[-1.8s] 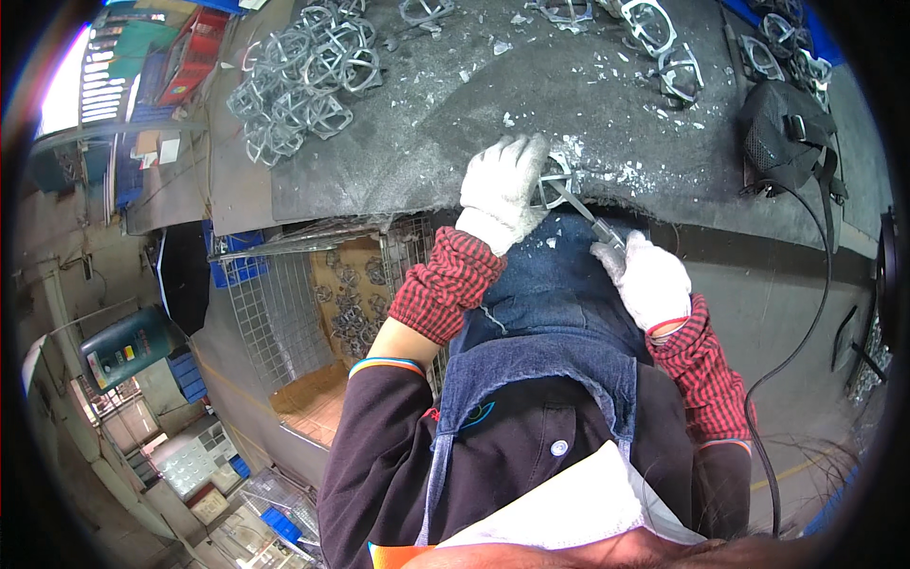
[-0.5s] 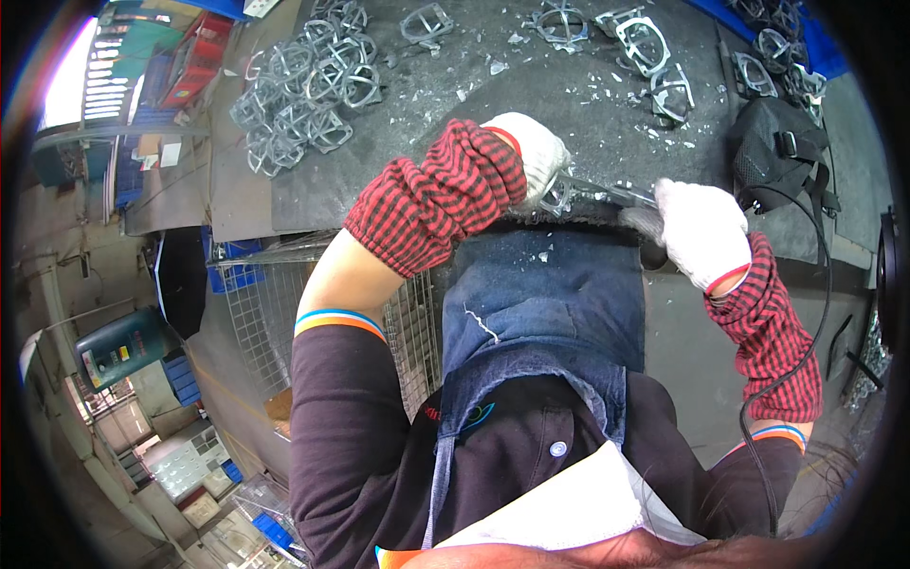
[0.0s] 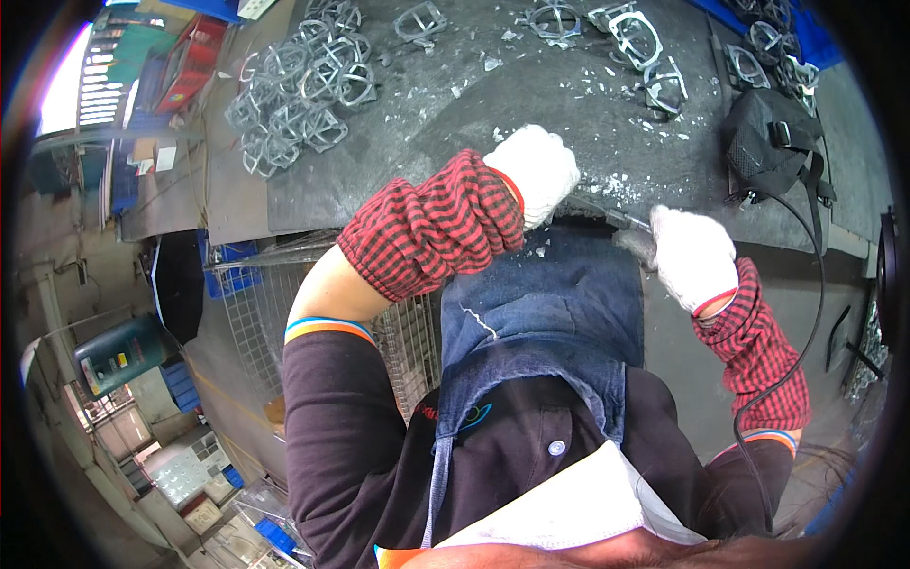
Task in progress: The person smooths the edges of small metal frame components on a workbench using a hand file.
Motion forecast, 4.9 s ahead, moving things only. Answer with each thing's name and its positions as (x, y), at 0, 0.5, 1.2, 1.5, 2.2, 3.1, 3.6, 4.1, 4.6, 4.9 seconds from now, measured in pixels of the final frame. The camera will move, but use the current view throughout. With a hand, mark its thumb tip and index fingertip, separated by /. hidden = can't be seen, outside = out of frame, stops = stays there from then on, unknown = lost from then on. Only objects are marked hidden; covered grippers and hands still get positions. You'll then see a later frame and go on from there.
small metal frame: (557, 203) (546, 194) (525, 183) (531, 187) (538, 189) (534, 189) (536, 201) (545, 186) hidden hidden
hand file: (623, 219) (612, 218) (603, 246) (581, 249) (585, 244) (581, 232) (593, 227) (616, 212) (627, 214) (630, 206)
left hand: (545, 189)/(550, 177) (545, 173)/(558, 166) (529, 226)/(503, 135) (539, 222)/(512, 152) (526, 213)/(519, 153) (526, 215)/(523, 158) (517, 211)/(538, 160) (530, 161)/(546, 149) (577, 162)/(570, 157) (557, 150)/(566, 147)
right hand: (627, 241)/(663, 232) (636, 242)/(662, 237) (618, 272)/(614, 292) (595, 269)/(601, 295) (591, 269)/(625, 268) (581, 261)/(615, 265) (605, 242)/(638, 275) (632, 231)/(663, 226) (649, 233)/(674, 225) (638, 232)/(674, 227)

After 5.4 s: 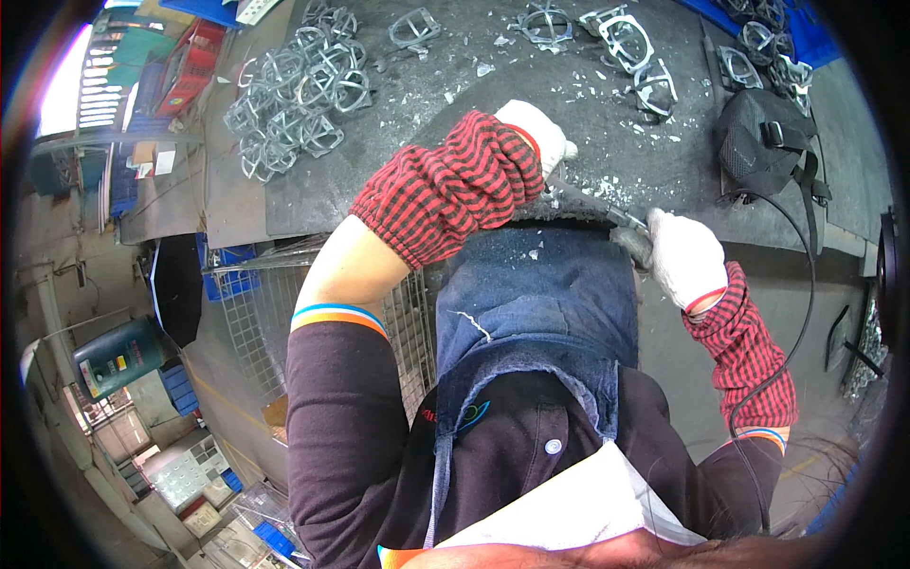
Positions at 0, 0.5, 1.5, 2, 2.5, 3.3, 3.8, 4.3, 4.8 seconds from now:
small metal frame: hidden (542, 202) (510, 190) (517, 189) (519, 193) (521, 193) (521, 194) (519, 201) (510, 210)
hand file: (614, 215) (597, 236) (589, 252) (554, 238) (548, 256) (583, 236) (565, 246) (556, 260) (573, 229)
left hand: (536, 156)/(556, 152) (546, 175)/(554, 164) (495, 187)/(533, 145) (519, 224)/(496, 155) (518, 226)/(487, 164) (514, 217)/(508, 164) (513, 223)/(503, 169) (519, 222)/(505, 180) (489, 211)/(512, 170)
right hand: (622, 239)/(658, 234) (601, 262)/(634, 257) (602, 281)/(605, 297) (567, 255)/(573, 285) (556, 269)/(556, 307) (590, 259)/(627, 253) (564, 270)/(599, 272) (557, 283)/(584, 312) (586, 248)/(623, 263)

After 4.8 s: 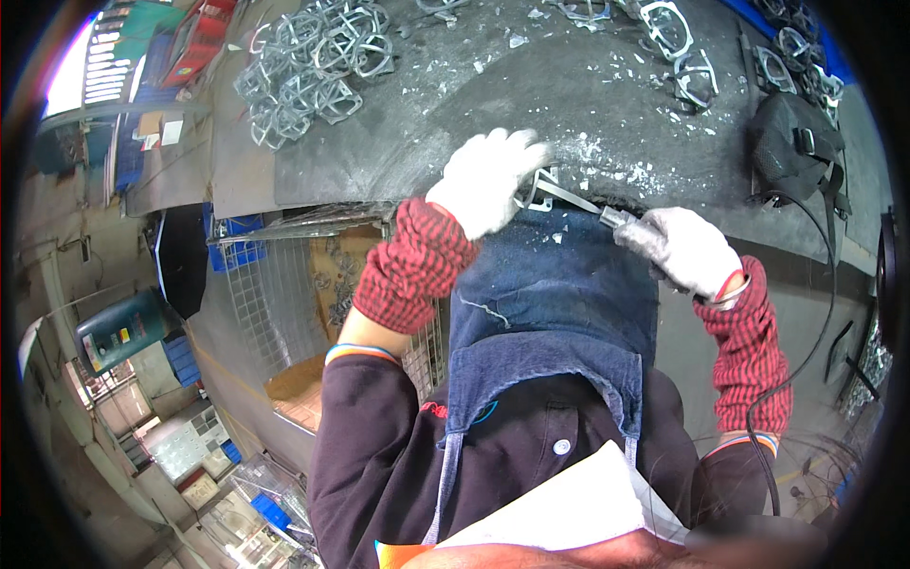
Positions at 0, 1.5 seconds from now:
hand file: (603, 213) (585, 232)
right hand: (617, 235)/(651, 253) (601, 242)/(619, 267)

